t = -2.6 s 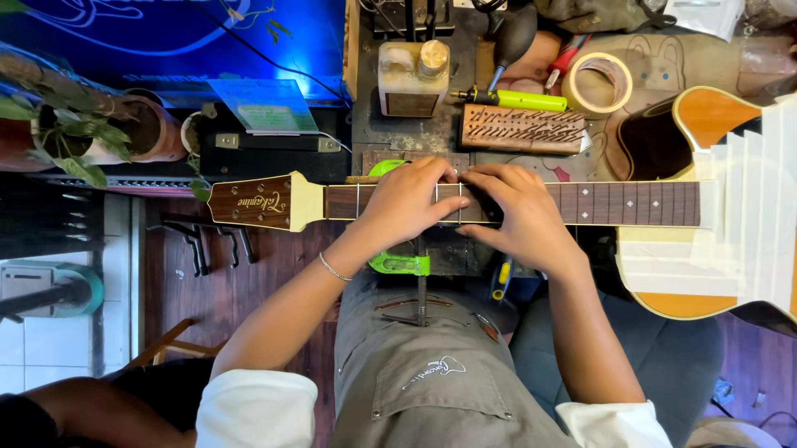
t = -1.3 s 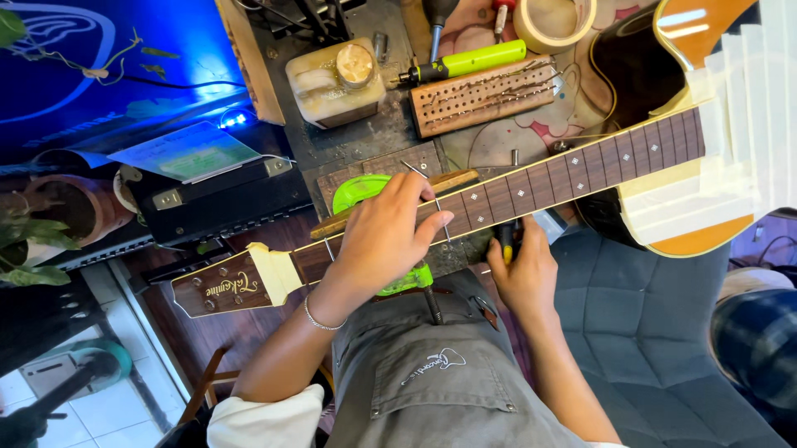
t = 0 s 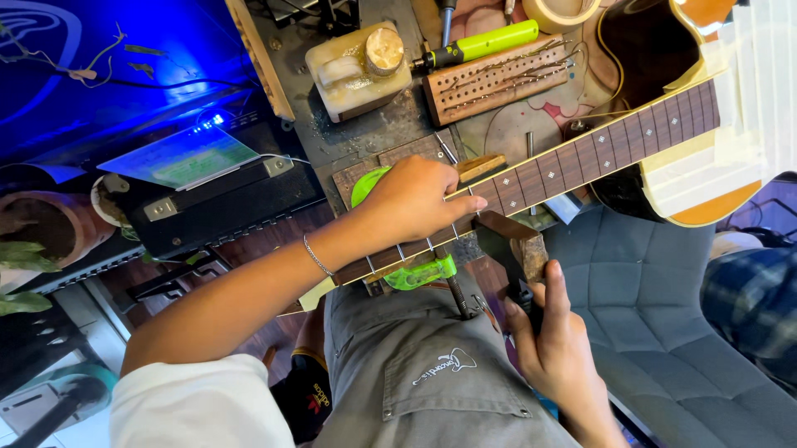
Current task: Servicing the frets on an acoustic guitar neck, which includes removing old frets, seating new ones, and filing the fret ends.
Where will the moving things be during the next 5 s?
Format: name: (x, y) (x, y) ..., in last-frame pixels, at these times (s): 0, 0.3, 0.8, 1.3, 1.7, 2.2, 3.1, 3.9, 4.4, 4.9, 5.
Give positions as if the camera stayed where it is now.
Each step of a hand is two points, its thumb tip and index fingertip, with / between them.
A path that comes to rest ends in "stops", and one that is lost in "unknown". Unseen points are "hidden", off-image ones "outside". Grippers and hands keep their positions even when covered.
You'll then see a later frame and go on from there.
hammer with black and yellow handle: (518, 268) (539, 285) (533, 273) (519, 247) (530, 246) (605, 301) (679, 323) (621, 301) (639, 306) (642, 276) (649, 271)
small rectangular metal block: (563, 207) (563, 207) (563, 207) (563, 207) (563, 207) (563, 207) (612, 247) (510, 330) (504, 241) (499, 236) (499, 234)
silver fret wire: (477, 212) (479, 214) (479, 215) (472, 192) (478, 207) (466, 202) (466, 202) (466, 202) hidden hidden hidden
left hand: (486, 203)/(440, 208) (482, 201)/(435, 209) (478, 193)/(444, 210) (471, 182)/(440, 209) (470, 179)/(437, 206) (524, 245)/(513, 238) (612, 267)/(603, 221) (536, 366)/(505, 281) (536, 270)/(500, 199) (527, 263)/(488, 195) (528, 260)/(487, 192)
right hand: (515, 312)/(559, 266) (520, 316)/(555, 294) (527, 317)/(581, 276) (519, 296)/(554, 242) (525, 296)/(567, 234) (599, 327)/(676, 300) (695, 358)/(673, 333) (636, 328)/(613, 276) (661, 339)/(647, 270) (660, 309)/(652, 234) (671, 309)/(661, 226)

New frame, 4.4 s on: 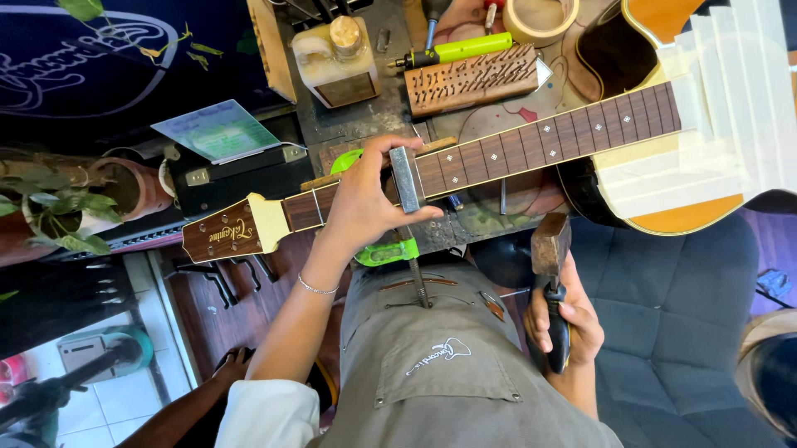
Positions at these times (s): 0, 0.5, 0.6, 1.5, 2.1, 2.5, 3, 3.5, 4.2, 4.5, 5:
hammer with black and yellow handle: (552, 276) (563, 249) (567, 241) (558, 200) (461, 204) (458, 210) (446, 205) (449, 204) (445, 192) (461, 218) (459, 226)
small rectangular metal block: (405, 179) (404, 181) (404, 181) (407, 183) (428, 170) (435, 170) (435, 168) (434, 166) (441, 185) (436, 172) (436, 174)
right hand: (566, 308)/(559, 237) (573, 281)/(573, 207) (578, 278)/(579, 197) (564, 260)/(601, 173) (459, 277)/(490, 199) (449, 281)/(492, 206) (440, 275)/(481, 198) (442, 273)/(486, 197) (437, 261)/(483, 183) (451, 288)/(505, 215) (451, 294)/(496, 226)

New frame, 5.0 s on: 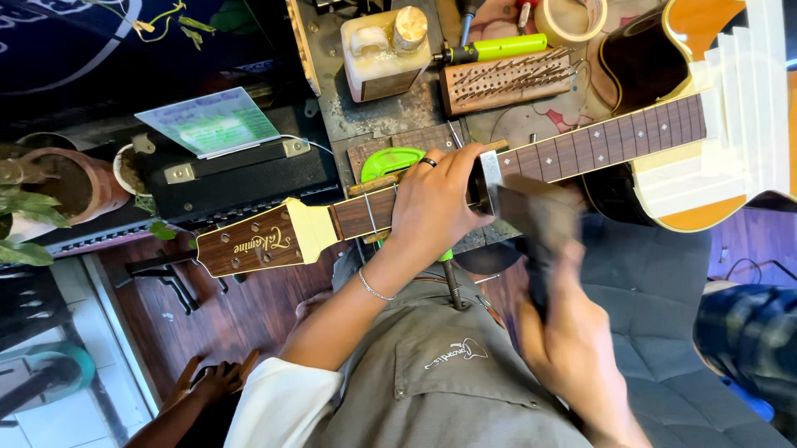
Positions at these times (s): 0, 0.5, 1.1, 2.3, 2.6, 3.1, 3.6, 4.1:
hammer with black and yellow handle: (539, 236) (567, 219) (564, 216) (547, 260) (552, 256) stops
small rectangular metal block: (491, 179) (493, 185) (495, 183) (464, 199) (481, 186) (490, 186) stops
left hand: (489, 219)/(482, 151) (492, 219)/(481, 152) (494, 218)/(486, 151) (503, 225)/(470, 161) (509, 217)/(476, 154) (492, 220)/(479, 146) (493, 219)/(479, 136) (488, 211)/(477, 145)
right hand: (528, 303)/(587, 238) (544, 291)/(627, 225) (524, 273)/(583, 200) (538, 304)/(590, 245) (545, 302)/(597, 242) (541, 294)/(597, 233) (544, 292)/(609, 234) (541, 295)/(614, 238)

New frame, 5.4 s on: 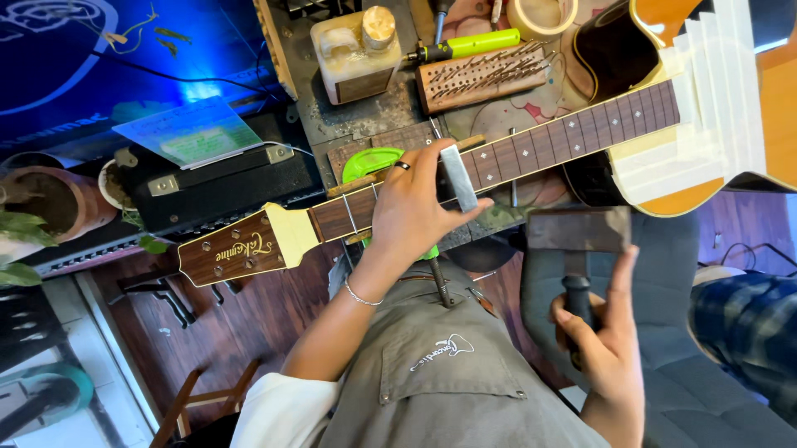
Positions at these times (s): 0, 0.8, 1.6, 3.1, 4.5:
hammer with black and yellow handle: (577, 264) (535, 187) (513, 201) stops
small rectangular metal block: (457, 178) (556, 248) (592, 269) (545, 193) (540, 186)
left hand: (489, 208)/(450, 146) (578, 290)/(587, 218) (576, 284)/(608, 252) (465, 200)/(453, 148) (439, 206)/(416, 163)
right hand: (563, 306)/(641, 246) (516, 208)/(542, 181) (642, 297)/(633, 233) (534, 192)/(563, 163) (525, 190)/(558, 163)

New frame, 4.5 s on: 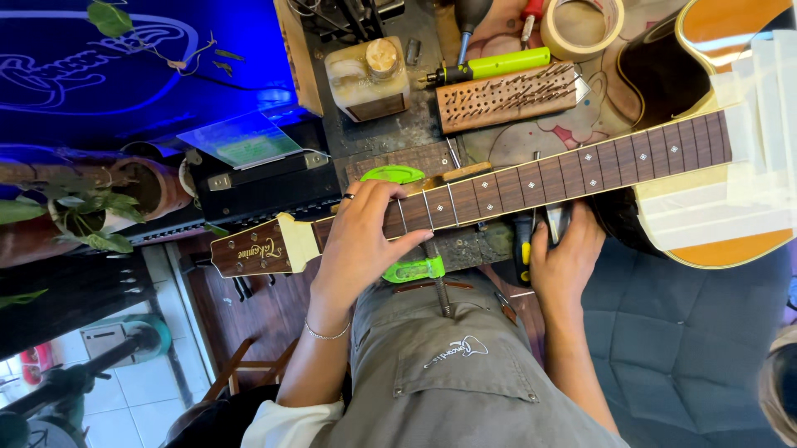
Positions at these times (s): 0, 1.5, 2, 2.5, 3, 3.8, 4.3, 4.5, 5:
silver fret wire: hidden hidden (473, 188) (450, 288) (446, 283) (464, 197) stops
left hand: (428, 239)/(408, 198) (482, 80)/(476, 75) (473, 188)/(469, 184) (463, 285)/(455, 274) (457, 273)/(449, 262) (446, 224)/(459, 201) stops
right hand: (541, 224)/(577, 200) (546, 229)/(575, 210) (557, 256)/(579, 235) (455, 311)/(457, 274) (443, 304)/(447, 258) (472, 224)/(466, 173) stops

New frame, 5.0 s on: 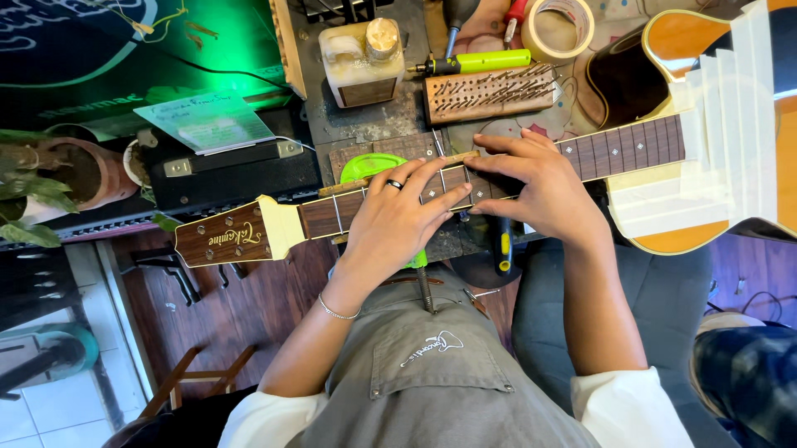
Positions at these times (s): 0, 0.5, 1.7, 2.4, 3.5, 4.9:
hammer with black and yellow handle: (503, 241) (503, 241) (503, 241) (503, 241) hidden (531, 289)
left hand: (452, 210)/(467, 188) (452, 210)/(465, 190) (458, 217)/(459, 198) (466, 193)/(466, 187) (468, 178)/(464, 166) (467, 177)/(461, 169)
right hand: (475, 212)/(468, 163) (474, 214)/(468, 164) (482, 202)/(471, 172) (478, 225)/(474, 198) (493, 209)/(476, 192) (498, 305)/(536, 294)

